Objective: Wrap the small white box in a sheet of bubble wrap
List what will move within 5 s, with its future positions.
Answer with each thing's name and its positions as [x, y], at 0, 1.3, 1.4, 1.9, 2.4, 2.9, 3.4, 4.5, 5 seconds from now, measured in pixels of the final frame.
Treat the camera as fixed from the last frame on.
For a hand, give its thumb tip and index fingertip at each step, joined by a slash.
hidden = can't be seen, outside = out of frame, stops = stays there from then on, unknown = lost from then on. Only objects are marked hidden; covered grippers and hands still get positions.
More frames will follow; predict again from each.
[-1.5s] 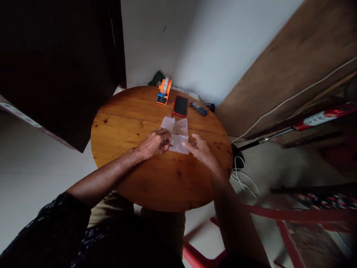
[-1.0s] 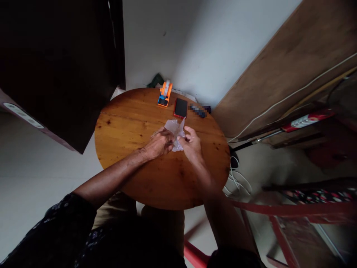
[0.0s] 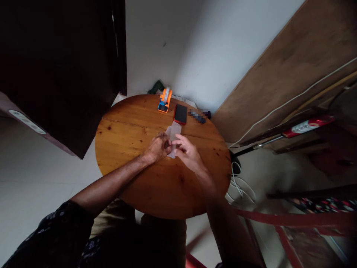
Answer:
sheet of bubble wrap: [174, 136] [174, 134] [172, 139] [171, 152] [171, 147] [168, 146] [166, 147] stops
left hand: [170, 147]/[170, 146] [169, 148]/[173, 144] [169, 148]/[167, 143] [163, 150]/[169, 145] [170, 149]/[168, 145] [173, 151]/[172, 143] [174, 147]/[168, 141] [169, 144]/[170, 144] [166, 141]/[167, 143]
right hand: [175, 149]/[174, 135] [172, 132]/[173, 130] [173, 138]/[174, 138] [169, 159]/[169, 154] [172, 148]/[173, 149] [170, 142]/[168, 142] [171, 146]/[167, 140] [172, 140]/[168, 140] [171, 145]/[166, 144]

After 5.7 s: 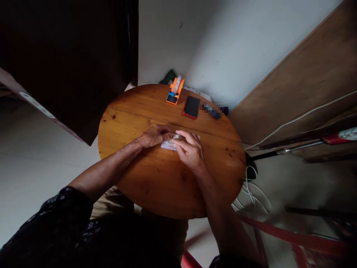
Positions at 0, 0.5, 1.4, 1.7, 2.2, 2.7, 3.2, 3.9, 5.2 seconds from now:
small white box: hidden [174, 139] [173, 139] [173, 138] [172, 139] [173, 143] [174, 147] [169, 151] [167, 154]
left hand: [173, 136]/[172, 137] [171, 131]/[170, 129] [173, 135]/[173, 128] [170, 132]/[172, 126] [168, 131]/[169, 125] [172, 135]/[172, 129] [175, 146]/[176, 139] [178, 140]/[176, 138] [179, 138]/[172, 137]
right hand: [175, 142]/[169, 141] [185, 137]/[185, 135] [172, 145]/[176, 128] [173, 144]/[177, 128] [177, 141]/[176, 137] [179, 138]/[176, 140] [191, 133]/[189, 134] [202, 127]/[199, 130] [173, 142]/[173, 133]

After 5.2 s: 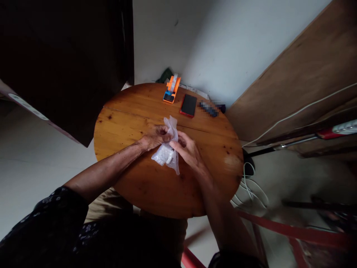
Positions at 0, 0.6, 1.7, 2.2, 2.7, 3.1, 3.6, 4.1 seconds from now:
sheet of bubble wrap: [168, 147] [176, 135] [174, 138] [172, 145] [170, 147] [169, 148] [172, 144] [170, 143]
small white box: [165, 154] [170, 145] [170, 145] [170, 145] [170, 145] [170, 145] [210, 138] [212, 138]
left hand: [177, 137]/[170, 136] [169, 126]/[163, 122] unknown
right hand: [170, 142]/[171, 133] [189, 130]/[188, 134] [191, 136]/[193, 128] [192, 133]/[194, 125] unknown

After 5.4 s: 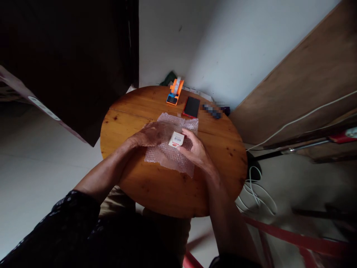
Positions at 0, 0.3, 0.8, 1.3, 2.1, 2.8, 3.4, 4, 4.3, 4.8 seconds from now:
sheet of bubble wrap: [172, 145] [172, 145] [172, 145] [179, 132] [179, 134] [178, 133] [175, 133] [174, 130] [177, 128] [180, 133]
left hand: [160, 140]/[168, 127] [159, 140]/[168, 127] [160, 135]/[167, 126] [173, 142]/[173, 136] [178, 138]/[167, 136] [174, 137]/[167, 136] [160, 133]/[157, 129] [161, 135]/[158, 135] [172, 134]/[169, 135] [178, 143]/[178, 141]
right hand: [179, 146]/[179, 129] [179, 146]/[176, 133] [173, 167]/[175, 160] [184, 144]/[181, 148] [183, 136]/[182, 138] [184, 139]/[182, 139] [171, 145]/[169, 138] [170, 145]/[169, 139] [171, 145]/[169, 139] [186, 141]/[183, 136]

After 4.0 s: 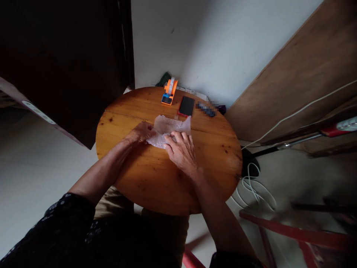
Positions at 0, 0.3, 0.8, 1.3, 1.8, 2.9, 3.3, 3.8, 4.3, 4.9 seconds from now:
sheet of bubble wrap: [169, 130] [172, 127] [174, 132] [178, 134] [176, 133] stops
left hand: [156, 134]/[154, 135] [167, 133]/[164, 134] [173, 142]/[173, 140] [173, 141]/[175, 139] [175, 142]/[176, 141] [170, 143]/[171, 139] [171, 143]/[171, 140] [171, 142]/[171, 140] [171, 145]/[179, 138] [171, 145]/[180, 138]
right hand: [165, 144]/[164, 138] [166, 144]/[165, 138] [181, 140]/[178, 135] [185, 141]/[186, 134] [181, 136]/[181, 131] [184, 134]/[184, 129] [176, 127]/[179, 129] [175, 120]/[177, 129] [178, 125]/[180, 123] [173, 122]/[174, 122]

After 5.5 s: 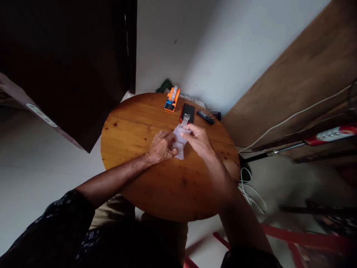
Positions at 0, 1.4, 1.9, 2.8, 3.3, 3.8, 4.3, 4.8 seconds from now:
sheet of bubble wrap: [180, 140] [174, 151] [173, 149] stops
left hand: [175, 149]/[175, 142] [177, 149]/[174, 149] [170, 144]/[170, 146] [173, 147]/[174, 136] [175, 146]/[176, 135] [174, 143]/[172, 134] stops
right hand: [180, 133]/[181, 134] [178, 147]/[177, 146] [172, 157]/[176, 135] [182, 143]/[181, 135] [179, 134]/[178, 137] [178, 141]/[175, 143] [178, 147]/[173, 148] [182, 145]/[178, 146]

